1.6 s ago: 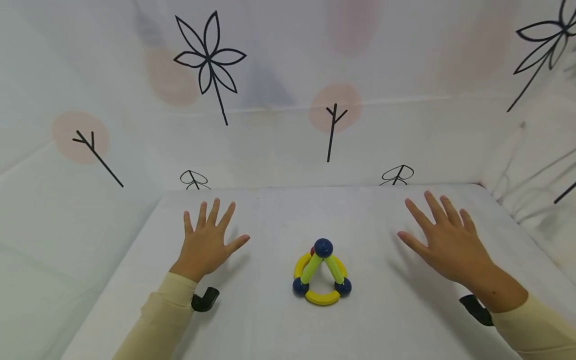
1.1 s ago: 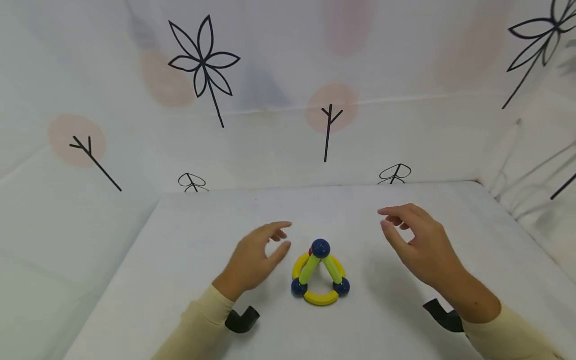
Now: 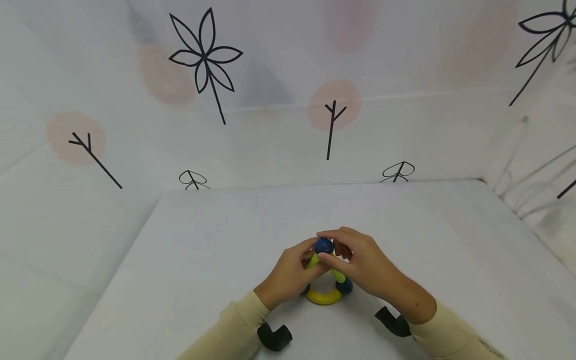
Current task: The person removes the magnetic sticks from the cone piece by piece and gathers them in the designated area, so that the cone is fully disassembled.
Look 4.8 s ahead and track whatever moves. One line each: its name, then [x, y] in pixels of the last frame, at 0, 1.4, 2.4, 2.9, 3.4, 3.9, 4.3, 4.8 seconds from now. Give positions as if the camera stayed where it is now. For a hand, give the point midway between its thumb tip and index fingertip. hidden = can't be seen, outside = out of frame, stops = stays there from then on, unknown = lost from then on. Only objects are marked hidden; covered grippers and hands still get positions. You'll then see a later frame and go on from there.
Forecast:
dark blue magnetic ball: [324, 246] [324, 249] [356, 220] [355, 240] stops
lime green straight stick: [313, 263] [314, 264] [314, 263] [314, 263] [315, 263] [314, 263] [312, 264] [291, 274]
lime green straight stick: [337, 273] [337, 273] [334, 268] [335, 269] [334, 268] [334, 268] [331, 265] [359, 275]
left hand: [341, 254] [341, 255] [341, 251] [341, 251] [340, 251] [336, 252] [327, 259] [303, 278]
right hand: [326, 249] [328, 252] [361, 222] [360, 240] [360, 236] [345, 257] [339, 273] [363, 282]

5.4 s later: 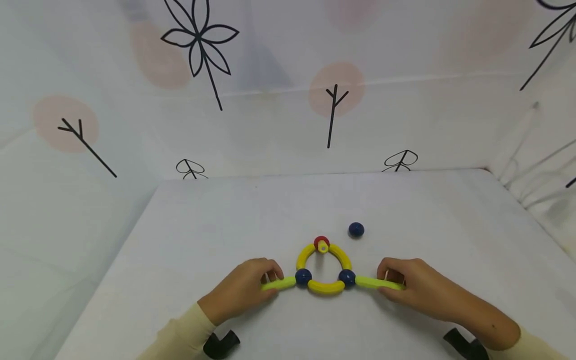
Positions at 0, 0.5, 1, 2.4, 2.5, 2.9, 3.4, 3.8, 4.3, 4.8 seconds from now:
yellow straight stick: [323, 247] [323, 247] [323, 247] [318, 237] [318, 236] [316, 234] [286, 204] [269, 226] [272, 237] [269, 240]
left hand: [289, 288] [293, 288] [317, 255] [327, 239] [326, 237] [322, 234] [290, 201] [280, 213] [282, 241] [286, 232]
right hand: [385, 290] [383, 295] [353, 257] [330, 249] [330, 248] [330, 249] [330, 249] [331, 249] [331, 249] [334, 245]

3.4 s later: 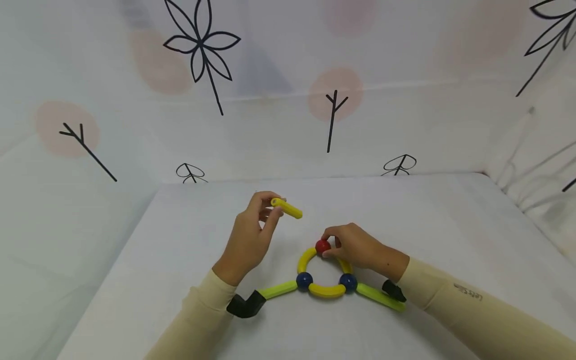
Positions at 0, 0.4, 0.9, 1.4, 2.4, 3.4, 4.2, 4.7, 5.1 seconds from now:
lime green straight stick: [279, 290] [279, 290] [279, 290] [279, 290] [285, 281] [287, 283] [284, 284] [275, 257] [270, 252]
yellow straight stick: [287, 208] [269, 230] [272, 241] [269, 244] [261, 251] stops
left hand: [290, 205] [280, 217] [283, 244] [286, 236] [298, 283] [302, 287] [300, 287] [290, 258] [284, 254]
right hand: [330, 253] [331, 252] [331, 252] [334, 249] [314, 270] [314, 282] stops

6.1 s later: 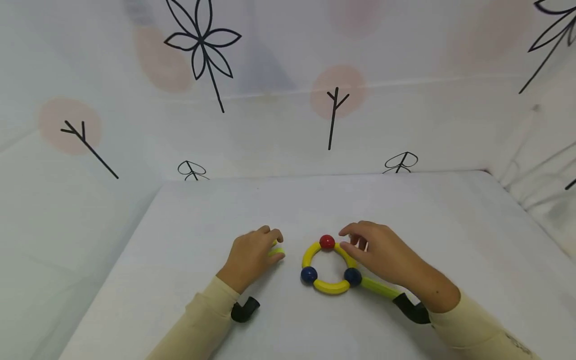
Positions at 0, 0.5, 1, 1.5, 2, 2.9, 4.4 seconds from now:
lime green straight stick: [381, 289] [381, 289] [376, 287] [378, 287] [382, 286] [306, 221] [256, 237]
left hand: [290, 251] [344, 263] [367, 281] [368, 282] [369, 285] [336, 292] [332, 289]
right hand: [348, 246] [378, 278] [381, 296] [390, 297] [399, 292] [318, 228] [288, 223]

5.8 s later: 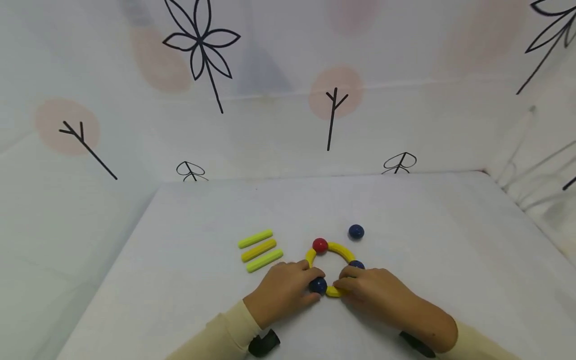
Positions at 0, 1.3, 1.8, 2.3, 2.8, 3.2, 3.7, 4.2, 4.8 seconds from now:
yellow curved stick: [337, 291] [340, 294] [351, 297] [363, 293] [365, 294] [365, 294] [366, 288] stops
dark blue magnetic ball: [318, 286] [322, 290] [314, 287] [300, 278] stops
left hand: [331, 289] [335, 294] [328, 291] [316, 285] [312, 282] [312, 283] [315, 258] [359, 259] [374, 267]
right hand: [348, 297] [347, 300] [355, 305] [362, 304] [365, 306] [365, 305] [383, 277] [380, 293] [380, 295]

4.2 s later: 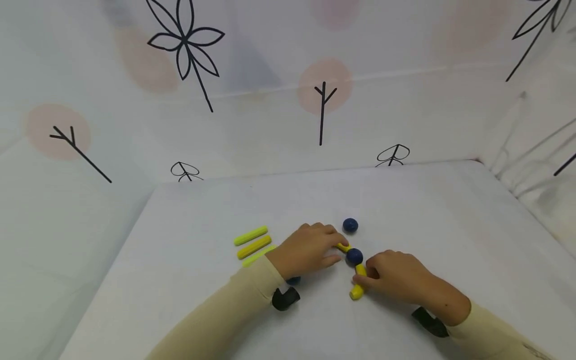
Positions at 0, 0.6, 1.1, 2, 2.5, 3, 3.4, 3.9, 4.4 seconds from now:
yellow curved stick: [360, 282] [362, 282] [367, 285] [402, 243] stops
left hand: [352, 253] [367, 260] [367, 259] [366, 259] [362, 248] [336, 244] [337, 248] stops
right hand: [373, 286] [374, 287] [380, 289] [413, 248] [410, 238] [366, 251] [357, 261] [353, 271] [359, 266]

